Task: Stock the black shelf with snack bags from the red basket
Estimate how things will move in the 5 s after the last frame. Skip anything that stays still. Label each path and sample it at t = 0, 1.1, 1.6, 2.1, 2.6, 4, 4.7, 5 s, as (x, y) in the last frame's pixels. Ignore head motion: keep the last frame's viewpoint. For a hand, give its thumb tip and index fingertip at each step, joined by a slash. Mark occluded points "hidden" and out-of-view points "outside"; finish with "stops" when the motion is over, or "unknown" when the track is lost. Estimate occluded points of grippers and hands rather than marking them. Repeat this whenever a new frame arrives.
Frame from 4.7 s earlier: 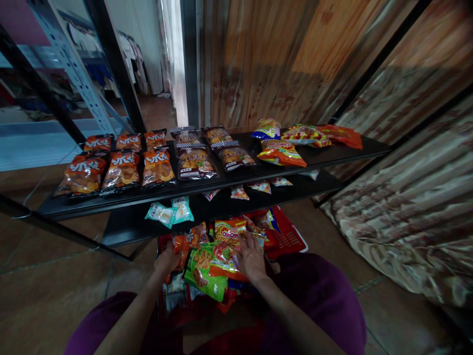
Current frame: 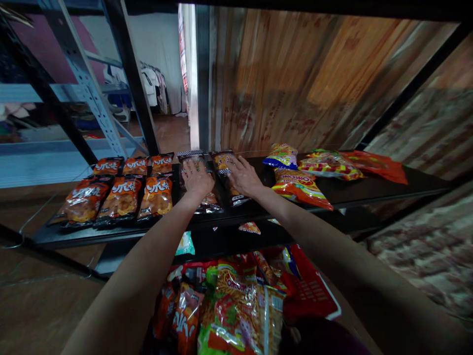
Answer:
orange snack bag with white lettering: (187, 316) (187, 316) (187, 316) (187, 316) (187, 316) (189, 316) (201, 308) (206, 275)
brown checkered-edge snack bag: (204, 194) (207, 197) (213, 198) (218, 199) (223, 199) (216, 195) stops
brown checkered-edge snack bag: hidden (240, 193) (246, 190) (249, 188) stops
brown checkered-edge snack bag: (192, 162) (194, 161) (200, 162) (205, 160) (208, 161) (207, 166) stops
brown checkered-edge snack bag: hidden (226, 160) (229, 159) (231, 158) (233, 158) (235, 164) stops
left hand: (208, 175)/(200, 164) (206, 169)/(199, 166) (211, 171)/(203, 166) (217, 170)/(208, 166) (220, 172)/(211, 167) unknown

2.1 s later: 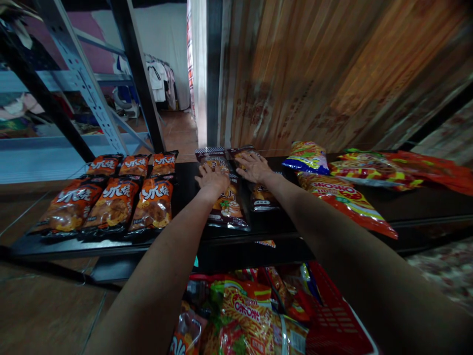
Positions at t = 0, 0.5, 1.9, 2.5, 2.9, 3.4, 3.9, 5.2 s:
orange snack bag with white lettering: (186, 335) (186, 335) (189, 341) (201, 349) (210, 304) (204, 331) (187, 351) (214, 312)
brown checkered-edge snack bag: (262, 193) (266, 192) (273, 196) stops
brown checkered-edge snack bag: (243, 158) (245, 158) (251, 164) stops
right hand: (237, 169)/(236, 159) (239, 171)/(238, 159) (191, 326)/(195, 307) (214, 297)/(214, 302) (243, 308)/(241, 307) outside (238, 348)/(236, 331) unknown

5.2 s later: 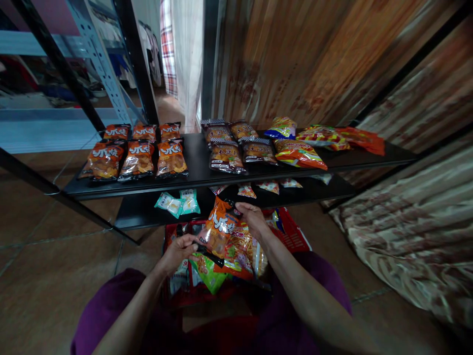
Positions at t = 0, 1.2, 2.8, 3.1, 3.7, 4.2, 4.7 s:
orange snack bag with white lettering: (219, 229) (216, 245) (198, 240) (202, 238) (203, 236) (204, 239) (202, 243)
left hand: (200, 247)/(201, 244) (197, 232)/(200, 223) unknown

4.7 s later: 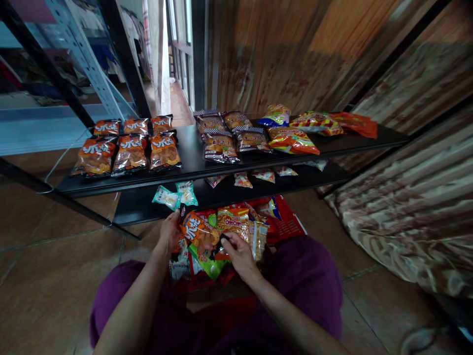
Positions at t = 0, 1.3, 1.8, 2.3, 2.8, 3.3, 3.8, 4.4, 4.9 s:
right hand: (221, 239)/(221, 240) (203, 266)/(198, 268) (220, 247)/(223, 235) (221, 245)/(222, 244) (225, 244)/(226, 242) (226, 239)/(230, 244) (222, 244)/(226, 247) (222, 242)/(229, 247) (227, 239)/(227, 245)

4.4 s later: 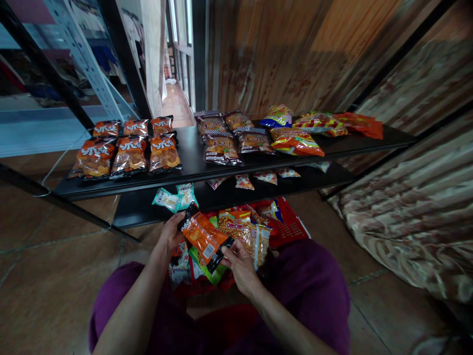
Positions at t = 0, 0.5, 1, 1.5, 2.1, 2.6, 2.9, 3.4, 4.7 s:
orange snack bag with white lettering: (204, 237) (204, 237) (208, 239) (212, 237) (209, 238) (214, 234) (212, 237) (205, 237) (216, 225)
left hand: (185, 215)/(184, 214) (188, 217)/(186, 213) (189, 215)/(187, 212) (192, 219)/(193, 210) (193, 223)/(195, 218) (191, 213)/(192, 214) (194, 215)/(191, 218) (188, 213)/(185, 216) (209, 246)/(210, 227)
right hand: (223, 247)/(230, 252) (228, 244)/(228, 250) (231, 244)/(232, 253) (233, 240)/(236, 239) (213, 273)/(218, 239) (231, 242)/(226, 238) (228, 242)/(226, 245) (223, 255)/(223, 256) (223, 250)/(226, 247)

